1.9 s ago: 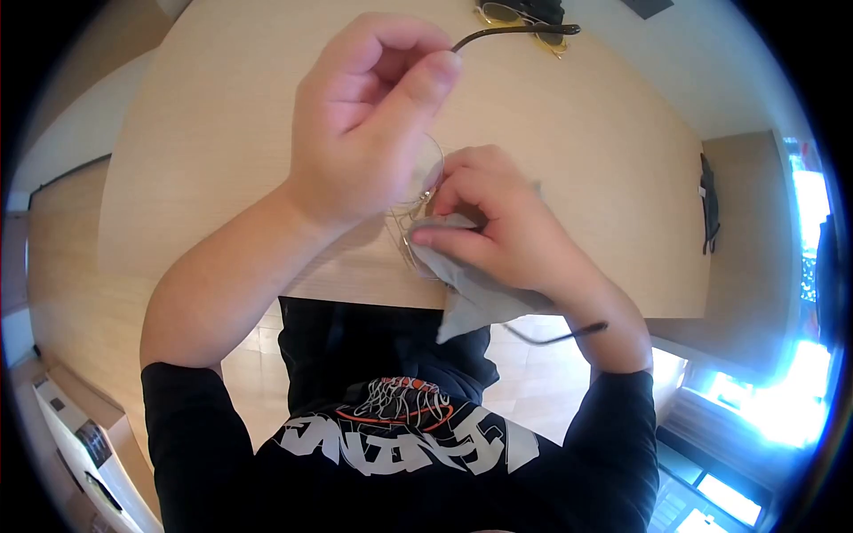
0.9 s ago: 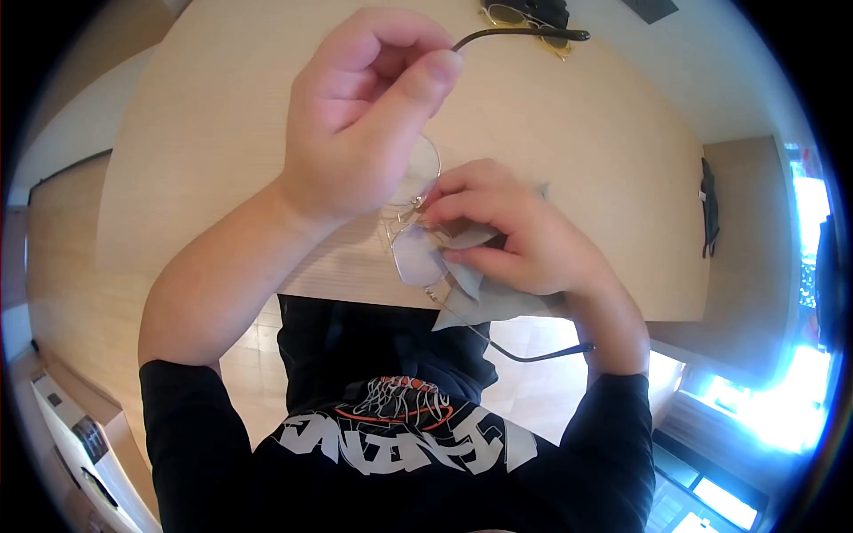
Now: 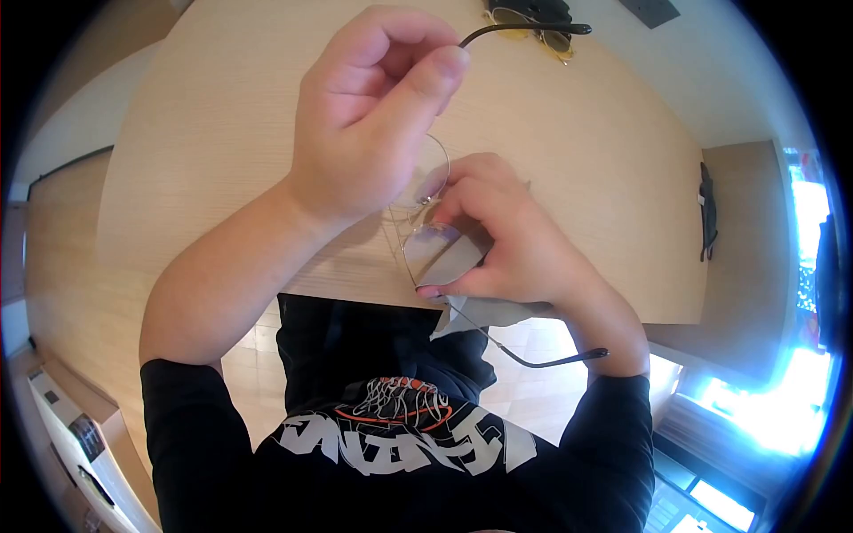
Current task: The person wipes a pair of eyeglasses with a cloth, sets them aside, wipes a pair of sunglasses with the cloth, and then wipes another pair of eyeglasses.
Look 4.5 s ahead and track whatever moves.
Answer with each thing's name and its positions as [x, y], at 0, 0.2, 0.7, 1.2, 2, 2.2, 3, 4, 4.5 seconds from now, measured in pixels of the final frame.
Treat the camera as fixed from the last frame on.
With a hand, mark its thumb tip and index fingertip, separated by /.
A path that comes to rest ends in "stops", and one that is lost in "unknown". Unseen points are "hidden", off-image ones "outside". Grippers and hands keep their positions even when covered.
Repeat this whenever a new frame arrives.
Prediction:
clear metal-framed eyeglasses: [421, 213] [421, 213] [419, 213] [418, 217] [417, 187] [438, 162] [419, 148] [459, 71] [434, 79]
gray cleaning cloth: [477, 298] [483, 286] [481, 294] [483, 303] [501, 280] [528, 218] [525, 184] [552, 152] [554, 148]
right hand: [435, 257]/[457, 228] [442, 261]/[458, 220] [439, 262]/[455, 222] [433, 264]/[453, 222] [452, 216]/[467, 181] [549, 137]/[555, 136] [557, 177]/[527, 145] [558, 148]/[564, 125] [574, 134]/[577, 111]

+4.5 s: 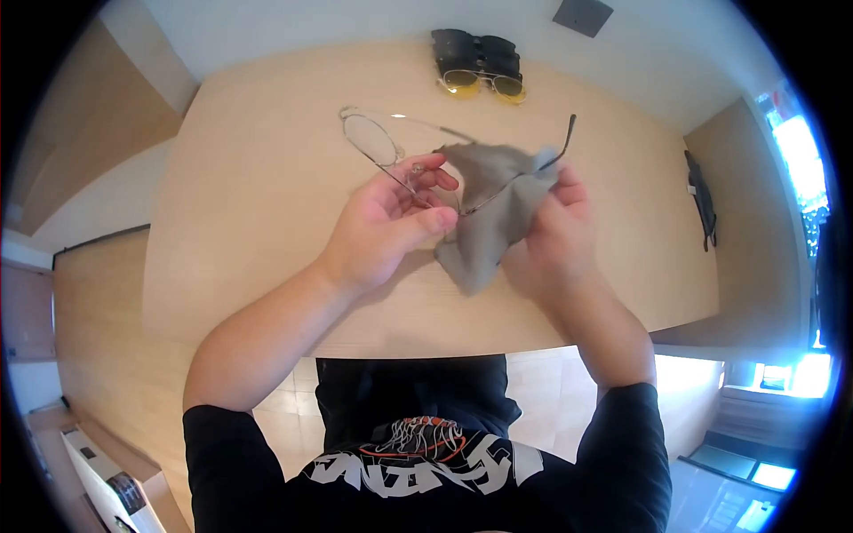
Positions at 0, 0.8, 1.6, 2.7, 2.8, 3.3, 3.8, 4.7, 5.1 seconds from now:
clear metal-framed eyeglasses: [404, 169] [405, 166] [398, 169] [404, 168] [407, 168] [417, 179] [464, 109] [488, 111] [486, 108]
gray cleaning cloth: [493, 208] [496, 210] [503, 207] [579, 160] [578, 167] [538, 186] stops
left hand: [444, 214]/[449, 162] [449, 217]/[453, 163] [444, 219]/[442, 167] [443, 224]/[447, 172] [442, 225]/[448, 174] [445, 218]/[451, 185] [446, 259]/[450, 183] [441, 257]/[444, 209] [436, 228]/[432, 198]
right hand: [522, 184]/[521, 163] [519, 193]/[525, 170] [527, 189]/[524, 162] [630, 158]/[643, 145] [628, 156]/[644, 148] [464, 229]/[470, 199] [521, 109]/[514, 116] [521, 96]/[517, 80] [502, 109]/[506, 102]

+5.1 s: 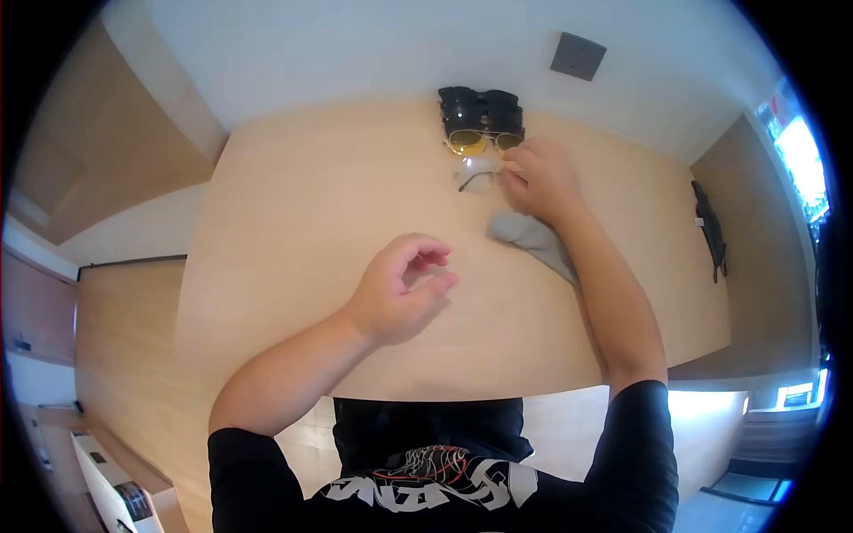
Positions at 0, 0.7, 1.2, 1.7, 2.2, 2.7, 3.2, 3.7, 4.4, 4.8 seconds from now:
clear metal-framed eyeglasses: [493, 169] [521, 187] [521, 187] [511, 195] [524, 193] [507, 147] [510, 146] [492, 143] stops
yellow-lens aviator sunglasses: [485, 141] [492, 149] [493, 165] [499, 133] [532, 92] [551, 80] [524, 87] [412, 168] [420, 269] [453, 299]
left hand: [449, 281]/[446, 254] [491, 198]/[475, 157] [495, 215]/[484, 169] [498, 210]/[487, 190] [501, 211]/[506, 199] [510, 193]/[491, 153] [507, 179]/[502, 139] [426, 165]/[432, 161] [410, 273]/[449, 264] [440, 281]/[464, 289]
right hand: [509, 167]/[513, 160] [520, 159]/[529, 150] [521, 176]/[518, 159] [526, 152]/[529, 141] [549, 117]/[551, 109] [561, 108]/[563, 100] [541, 119]/[545, 108] [505, 232]/[513, 196] [448, 262]/[435, 244] [460, 276]/[458, 256]

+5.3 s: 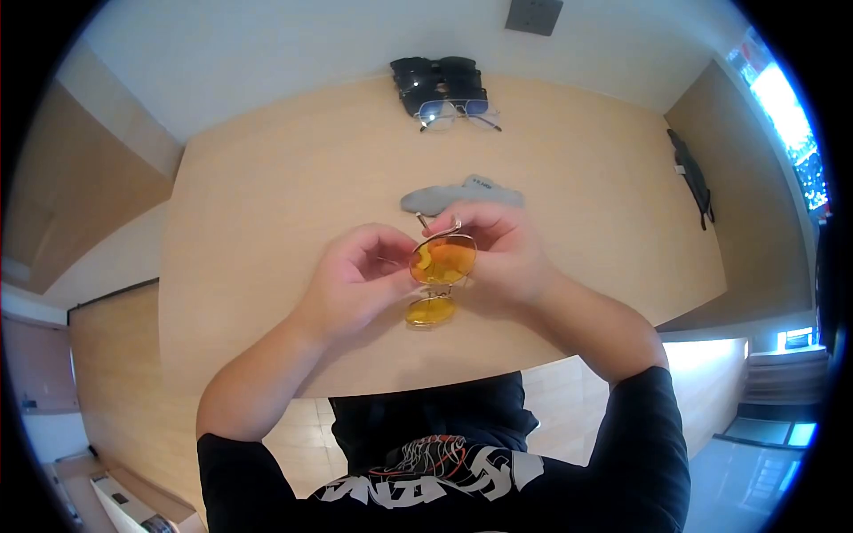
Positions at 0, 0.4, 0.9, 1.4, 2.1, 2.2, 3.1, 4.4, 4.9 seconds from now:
gray cleaning cloth: [464, 195] [464, 195] [464, 195] [464, 195] [467, 202] [467, 204] [465, 214] [455, 259] [447, 257]
yellow-lens aviator sunglasses: [437, 288] [446, 306] [443, 354] [446, 331] [409, 286] [409, 286] [389, 244] [430, 276] [430, 282]
left hand: [414, 270]/[418, 252] [425, 293]/[440, 269] [437, 352]/[465, 353] [432, 323]/[452, 315] [405, 286]/[422, 281] [406, 284]/[422, 279] [384, 233]/[401, 240] [389, 236]/[449, 280] [334, 252]/[455, 277]
right hand: [442, 254]/[432, 235] [450, 271]/[445, 252] [475, 326]/[467, 315] [485, 314]/[475, 303] [464, 212]/[459, 187] [463, 211]/[459, 190] [492, 220]/[492, 209] [436, 246]/[471, 238] [433, 231]/[472, 234]

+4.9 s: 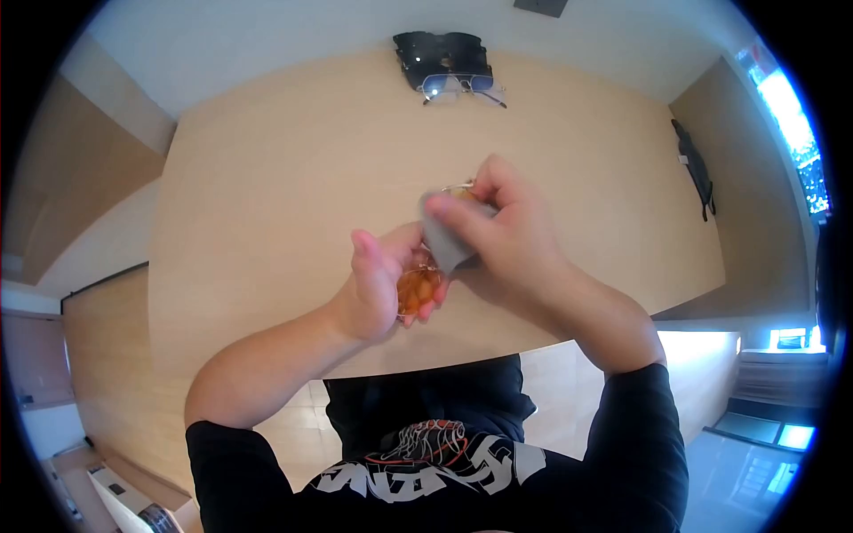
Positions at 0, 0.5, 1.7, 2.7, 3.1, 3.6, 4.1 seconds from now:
gray cleaning cloth: [450, 233] [456, 239] [463, 252] [527, 176] [543, 178] [550, 184] [562, 170]
yellow-lens aviator sunglasses: [432, 260] [432, 258] [428, 256] [499, 192] [526, 171] [526, 155] [532, 169]
left hand: [329, 225]/[456, 255] [334, 215]/[455, 252] [320, 206]/[450, 255] [440, 130]/[524, 192] [481, 101]/[555, 167] [481, 96]/[549, 153] [492, 108]/[552, 169]
right hand: [435, 205]/[476, 211] [435, 214]/[477, 211] [445, 221]/[473, 218] [510, 140]/[537, 147] [532, 129]/[557, 141] [544, 126]/[557, 125] [547, 147]/[563, 142]

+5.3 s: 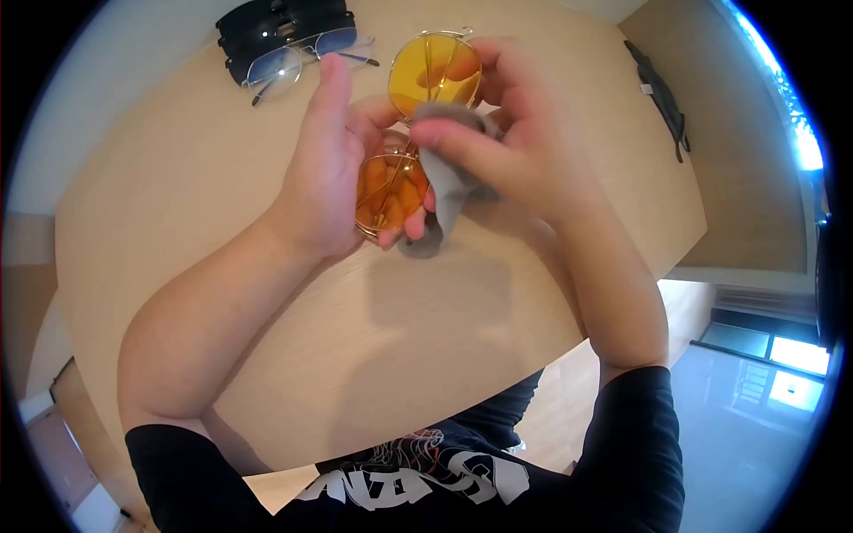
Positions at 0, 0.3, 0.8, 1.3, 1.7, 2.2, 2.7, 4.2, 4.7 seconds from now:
gray cleaning cloth: [450, 173] [454, 174] [440, 193] [454, 191] [456, 188] [466, 169] [432, 216] [439, 178] [402, 234]
yellow-lens aviator sunglasses: [411, 136] [410, 131] [403, 131] [408, 131] [410, 131] [414, 137] [402, 125] [387, 114] [400, 114]
left hand: [321, 56]/[455, 120] [315, 52]/[453, 113] [303, 54]/[445, 106] [310, 50]/[446, 109] [330, 56]/[445, 107] [358, 56]/[441, 103] [333, 50]/[410, 98] [359, 72]/[399, 99] [370, 93]/[403, 98]
right hand: [419, 147]/[447, 54] [424, 148]/[450, 51] [413, 157]/[435, 77] [421, 156]/[467, 157] [417, 151]/[456, 154] [422, 130]/[458, 139] [393, 197]/[462, 179] [401, 147]/[443, 133] [372, 186]/[429, 145]

